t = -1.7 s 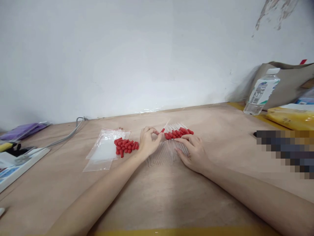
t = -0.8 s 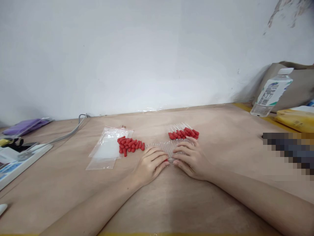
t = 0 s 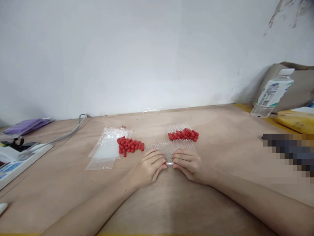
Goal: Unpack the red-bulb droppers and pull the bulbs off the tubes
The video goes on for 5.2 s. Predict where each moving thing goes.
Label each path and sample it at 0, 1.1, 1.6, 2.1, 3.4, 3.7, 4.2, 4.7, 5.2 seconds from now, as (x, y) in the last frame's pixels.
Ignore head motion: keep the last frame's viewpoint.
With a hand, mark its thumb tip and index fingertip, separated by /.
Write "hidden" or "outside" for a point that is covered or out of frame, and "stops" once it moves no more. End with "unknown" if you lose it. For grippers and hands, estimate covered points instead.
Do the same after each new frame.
red rubber bulb: (164, 165) (119, 131) hidden hidden hidden hidden hidden hidden hidden
clear glass dropper tube: (171, 165) (181, 147) hidden hidden hidden hidden hidden hidden hidden
red rubber bulb: (170, 136) (170, 136) (170, 136) (170, 136) (169, 134) (157, 145) (162, 156) (164, 159) (166, 162)
clear glass dropper tube: hidden hidden hidden hidden (167, 129) (163, 136) (173, 155) (170, 159) (171, 161)
left hand: (166, 166)/(168, 163) (117, 133)/(119, 129) (139, 144)/(137, 143) (141, 149)/(139, 143) (169, 135)/(165, 138) (155, 149)/(154, 147) (159, 159)/(160, 154) (167, 160)/(170, 156) (166, 163)/(169, 162)
right hand: (175, 166)/(171, 165) (182, 147)/(178, 148) (172, 162)/(173, 154) (172, 163)/(172, 152) (185, 143)/(185, 146) (181, 149)/(179, 136) (175, 156)/(172, 153) (172, 160)/(170, 158) (174, 163)/(172, 165)

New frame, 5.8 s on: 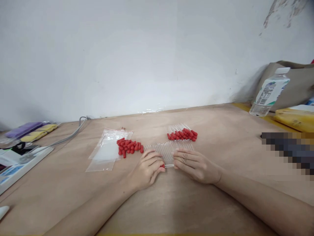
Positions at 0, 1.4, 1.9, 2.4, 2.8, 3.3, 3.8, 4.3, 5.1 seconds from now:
red rubber bulb: (169, 136) (169, 136) (169, 136) (170, 137) (166, 144) (159, 157) hidden hidden (146, 147)
clear glass dropper tube: hidden hidden hidden hidden (164, 126) (170, 156) (169, 161) (170, 163) (189, 138)
left hand: (164, 167)/(165, 168) (120, 134)/(118, 136) (162, 135)/(162, 136) (167, 134)/(166, 138) (164, 131)/(163, 135) (160, 158)/(159, 158) (167, 165)/(170, 159) (167, 165)/(170, 162) (146, 148)/(149, 145)
right hand: (180, 167)/(174, 166) (174, 165)/(173, 153) (177, 169)/(173, 159) (173, 166)/(171, 159) (175, 160)/(173, 153) (176, 162)/(171, 150) (173, 162)/(169, 161) (174, 164)/(172, 165) (195, 143)/(192, 140)

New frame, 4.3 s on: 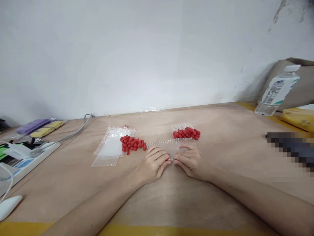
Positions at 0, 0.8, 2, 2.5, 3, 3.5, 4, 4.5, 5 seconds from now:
clear glass dropper tube: (172, 160) (192, 136) hidden hidden hidden hidden hidden hidden hidden
red rubber bulb: (175, 134) (175, 134) (175, 134) (174, 133) (170, 143) (165, 156) (168, 159) (167, 162) (167, 164)
clear glass dropper tube: hidden hidden hidden hidden (169, 126) (174, 152) (174, 159) (173, 162) (173, 164)
left hand: (169, 161)/(172, 159) (149, 145)/(152, 141) (120, 127)/(119, 130) (179, 137)/(172, 136) (168, 130)/(165, 136) (161, 158)/(161, 157) (170, 165)/(173, 153) (171, 164)/(174, 160) (166, 164)/(168, 163)
right hand: (176, 161)/(174, 162) (198, 141)/(194, 138) (185, 155)/(186, 147) (195, 142)/(193, 144) (195, 142)/(191, 138) (180, 162)/(173, 148) (178, 160)/(174, 159) (177, 165)/(173, 163) (183, 164)/(177, 162)

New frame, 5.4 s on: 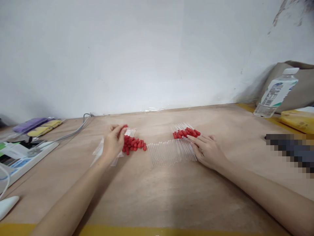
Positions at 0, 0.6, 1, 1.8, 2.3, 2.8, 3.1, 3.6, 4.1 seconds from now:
red rubber bulb: (125, 127) (119, 139) hidden hidden hidden hidden hidden hidden hidden
clear glass dropper tube: (185, 138) (187, 151) hidden hidden hidden hidden hidden hidden hidden
red rubber bulb: (175, 136) (175, 136) (175, 136) (169, 131) (163, 157) (165, 160) (166, 161) (168, 164) (149, 145)
clear glass dropper tube: hidden hidden hidden (176, 125) (175, 156) (171, 158) (172, 161) (173, 164) (192, 137)
left hand: (126, 131)/(127, 127) (118, 134)/(119, 136) (129, 131)/(128, 130) (170, 134)/(167, 137) (161, 159)/(162, 157) (170, 161)/(172, 156) (169, 163)/(173, 158) (169, 166)/(172, 165) (147, 147)/(150, 144)
right hand: (193, 143)/(188, 138) (185, 150)/(186, 147) (186, 150)/(187, 145) (190, 147)/(190, 145) (179, 158)/(174, 149) (176, 160)/(171, 155) (176, 163)/(173, 162) (179, 166)/(175, 164) (200, 140)/(197, 139)

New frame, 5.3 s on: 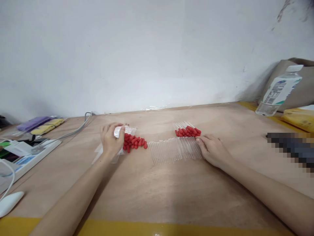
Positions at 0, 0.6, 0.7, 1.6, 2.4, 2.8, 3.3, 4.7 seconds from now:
red rubber bulb: (177, 133) (178, 130) (177, 129) (167, 155) (167, 159) (167, 161) (135, 124) (118, 136)
clear glass dropper tube: hidden hidden hidden (177, 155) (173, 160) (173, 161) (184, 139) hidden
left hand: (124, 128)/(124, 127) (186, 131)/(179, 132) (185, 130)/(179, 132) (164, 158)/(165, 154) (170, 162)/(172, 159) (167, 161)/(169, 159) (134, 129)/(137, 124) (118, 128)/(118, 132)
right hand: (198, 140)/(196, 141) (199, 137)/(197, 139) (198, 137)/(197, 139) (180, 158)/(175, 153) (177, 162)/(173, 160) (184, 162)/(177, 160) (188, 143)/(184, 139) (182, 147)/(183, 144)

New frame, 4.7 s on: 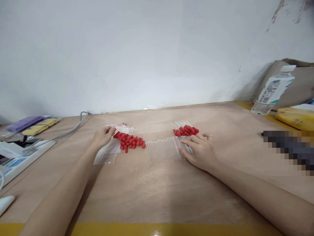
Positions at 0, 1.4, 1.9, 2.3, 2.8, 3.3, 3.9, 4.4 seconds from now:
red rubber bulb: hidden (160, 150) (164, 158) (166, 161) (165, 163) (163, 166) (108, 139) hidden
clear glass dropper tube: hidden (170, 145) (171, 157) (170, 160) (171, 164) (171, 166) (186, 138) hidden
left hand: (115, 127)/(115, 131) (157, 153)/(157, 151) (167, 164)/(170, 155) (166, 163)/(170, 159) (165, 166)/(168, 164) (166, 170)/(167, 169) (115, 141)/(112, 141) (127, 135)/(125, 133)
right hand: (181, 146)/(182, 143) (179, 153)/(175, 139) (176, 159)/(172, 155) (175, 163)/(169, 159) (177, 167)/(173, 164) (179, 169)/(173, 165) (190, 140)/(187, 138) (181, 146)/(181, 144)

